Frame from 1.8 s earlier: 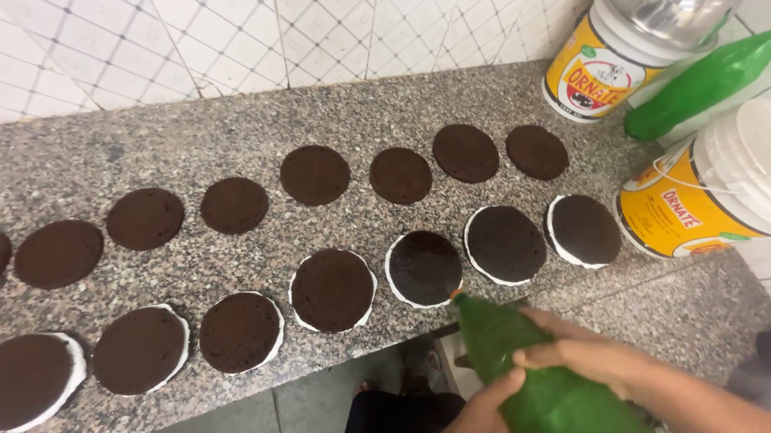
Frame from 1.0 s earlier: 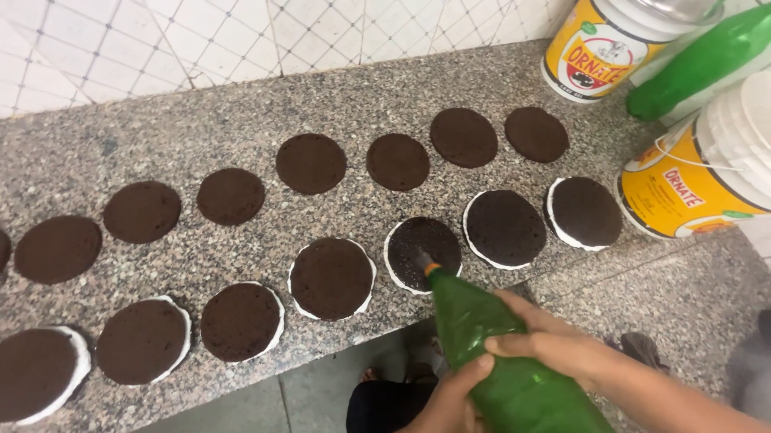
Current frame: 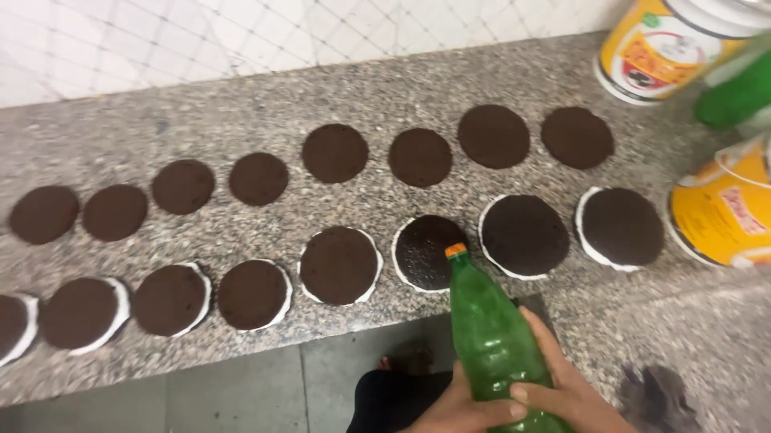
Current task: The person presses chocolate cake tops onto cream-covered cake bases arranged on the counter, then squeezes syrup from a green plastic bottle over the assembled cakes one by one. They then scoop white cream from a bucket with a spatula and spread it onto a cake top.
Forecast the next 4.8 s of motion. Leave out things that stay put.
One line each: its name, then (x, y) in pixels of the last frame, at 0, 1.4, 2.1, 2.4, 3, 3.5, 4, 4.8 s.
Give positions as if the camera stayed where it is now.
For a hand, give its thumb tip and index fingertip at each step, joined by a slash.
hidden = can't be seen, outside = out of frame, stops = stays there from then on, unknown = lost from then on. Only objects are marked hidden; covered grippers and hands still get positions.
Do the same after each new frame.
green plastic bottle with orange cap: (496, 349) (396, 327) (371, 378) (395, 383) (408, 374) (338, 382) (296, 374) (312, 404)
left hand: (519, 405)/(483, 332) (359, 321)/(394, 309) (338, 374)/(375, 366) (369, 378)/(397, 362) (380, 369)/(408, 355) (296, 379)/(334, 357) (247, 372)/(299, 357) (274, 402)/(316, 371)
right hand: (518, 381)/(517, 314) (341, 316)/(348, 273) (349, 352)/(370, 308) (368, 361)/(395, 313) (385, 345)/(408, 302) (301, 353)/(331, 301) (245, 352)/(276, 296) (284, 380)/(322, 325)

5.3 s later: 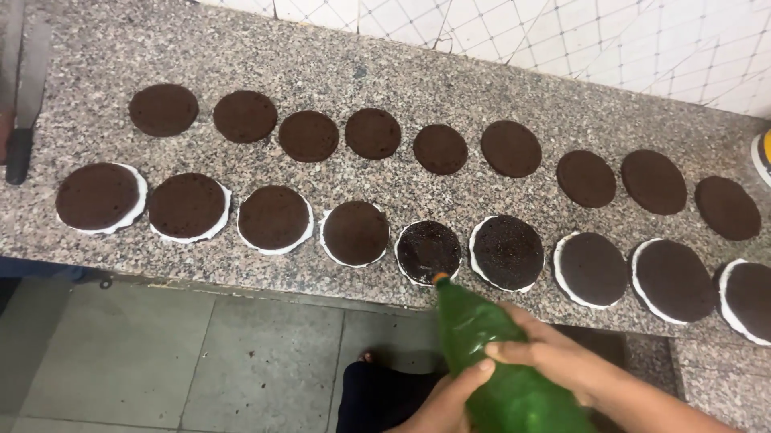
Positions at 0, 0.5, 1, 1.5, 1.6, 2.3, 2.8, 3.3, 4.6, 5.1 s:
green plastic bottle with orange cap: (504, 370) (500, 363) (505, 352) (479, 303) (469, 289) (473, 290) (484, 311) (376, 303) (301, 335) (272, 334)
left hand: (484, 362)/(497, 352) (478, 344)/(492, 339) (495, 346)/(486, 333) (446, 290)/(466, 287) (434, 282)/(455, 278) (437, 278)/(454, 269) (464, 314)/(473, 300) (347, 293)/(369, 291) (273, 322)/(316, 318) (240, 320)/(291, 315)
right hand: (487, 347)/(488, 306) (482, 328)/(482, 293) (500, 328)/(497, 296) (445, 276)/(443, 238) (435, 262)/(431, 230) (435, 259)/(422, 228) (462, 294)/(452, 262) (360, 272)/(365, 241) (280, 304)/(325, 271) (245, 304)/(283, 268)

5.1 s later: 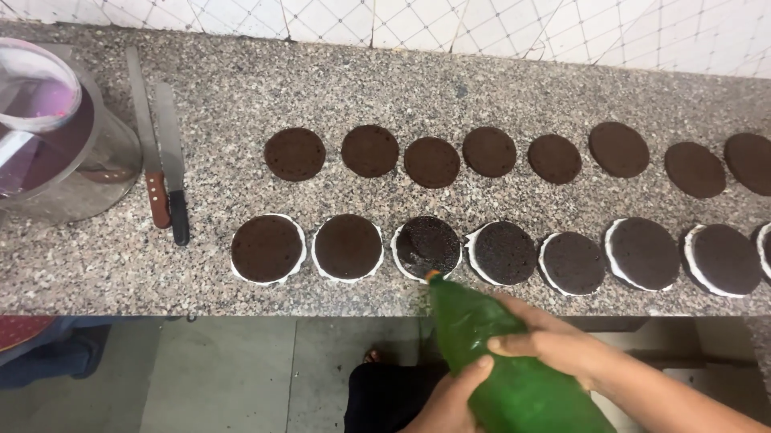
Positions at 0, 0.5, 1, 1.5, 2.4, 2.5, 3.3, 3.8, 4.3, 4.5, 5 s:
green plastic bottle with orange cap: (506, 367) (501, 353) (468, 336) (434, 324) (418, 351) (435, 355) (370, 310) (347, 326) (348, 314) (357, 335) (366, 306)
left hand: (481, 358)/(502, 344) (479, 346)/(487, 330) (434, 334)/(457, 316) (392, 322)/(421, 302) (387, 348)/(406, 331) (402, 354)/(428, 334) (327, 306)/(356, 293) (299, 324)/(331, 309) (300, 310)/(330, 292) (312, 338)/(346, 312) (324, 302)/(350, 283)
right hand: (488, 343)/(478, 299) (484, 323)/(484, 279) (432, 318)/(429, 268) (392, 305)/(385, 259) (391, 330)/(395, 281) (401, 338)/(397, 291) (331, 294)/(319, 257) (309, 306)/(302, 271) (309, 286)/(300, 260) (314, 319)/(298, 290) (328, 283)/(310, 254)

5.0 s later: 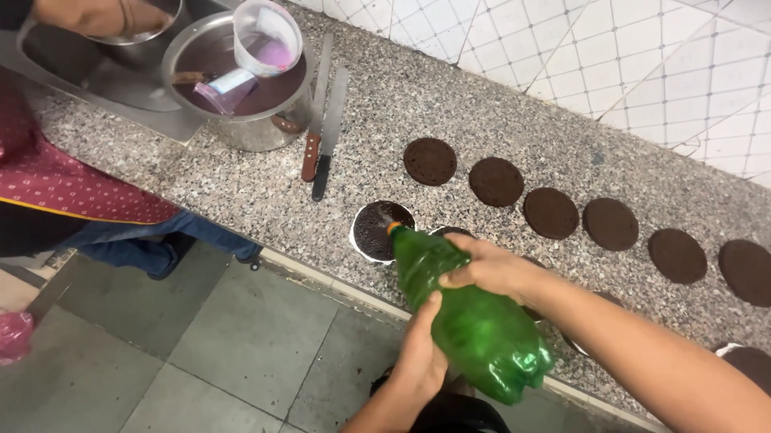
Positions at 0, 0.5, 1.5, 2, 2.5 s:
green plastic bottle with orange cap: (467, 315) (475, 337) outside outside outside
left hand: (432, 296)/(453, 290) (438, 318)/(463, 313) outside unknown
right hand: (447, 279)/(431, 249) (452, 302)/(443, 269) unknown

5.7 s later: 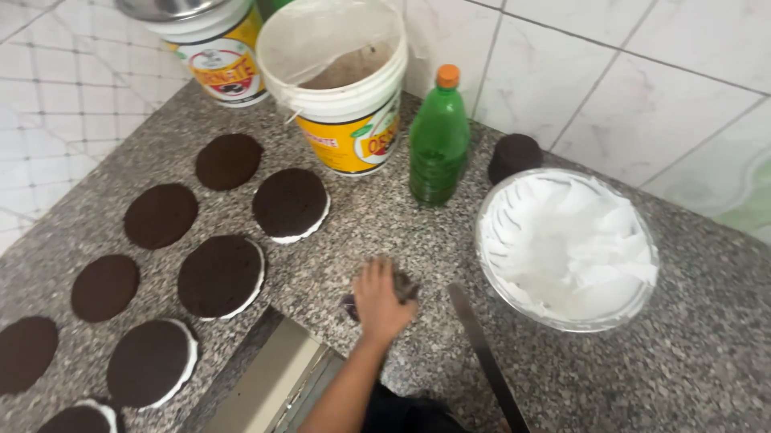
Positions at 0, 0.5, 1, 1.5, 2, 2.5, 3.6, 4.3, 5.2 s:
long black-handled icing spatula: hidden (547, 363) (553, 369) (624, 373) (730, 343) (723, 373) (732, 385) (725, 421) (656, 402)
steel bowl of white cream: (566, 249) (566, 249) (566, 249) (565, 260) (539, 275) (544, 290) (549, 298) stops
dark grey crumpled cloth: (383, 292) (427, 315) (411, 288) stops
left hand: (411, 298)/(386, 257) (452, 326)/(441, 292) (471, 305)/(472, 280) (478, 275)/(495, 288) (446, 295)/(468, 306) (447, 301)/(479, 311) (455, 308)/(493, 313) (458, 308)/(497, 316) (460, 314)/(495, 317)

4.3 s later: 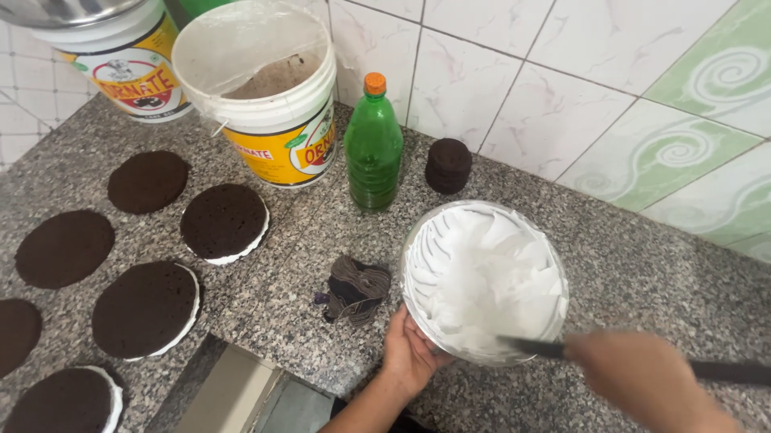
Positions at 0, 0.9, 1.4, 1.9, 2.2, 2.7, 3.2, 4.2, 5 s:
long black-handled icing spatula: (626, 362) (577, 360) (513, 364) (491, 427) outside (593, 412) (576, 371) (445, 349) (285, 269)
dark grey crumpled cloth: (355, 289) (355, 289) (355, 289) (352, 288) (341, 295) (329, 300) (329, 301) (313, 298) (262, 305)
left hand: (400, 300)/(437, 303) (403, 305)/(435, 304) (393, 310)/(399, 317) (375, 308)/(363, 283) (355, 318)/(349, 292) (339, 325)/(335, 303) (340, 326)/(336, 302) (333, 326)/(328, 302) (282, 333)/(275, 309)
right hand: (578, 358)/(575, 357) (528, 345)/(529, 342) (520, 407)/(523, 374) unknown

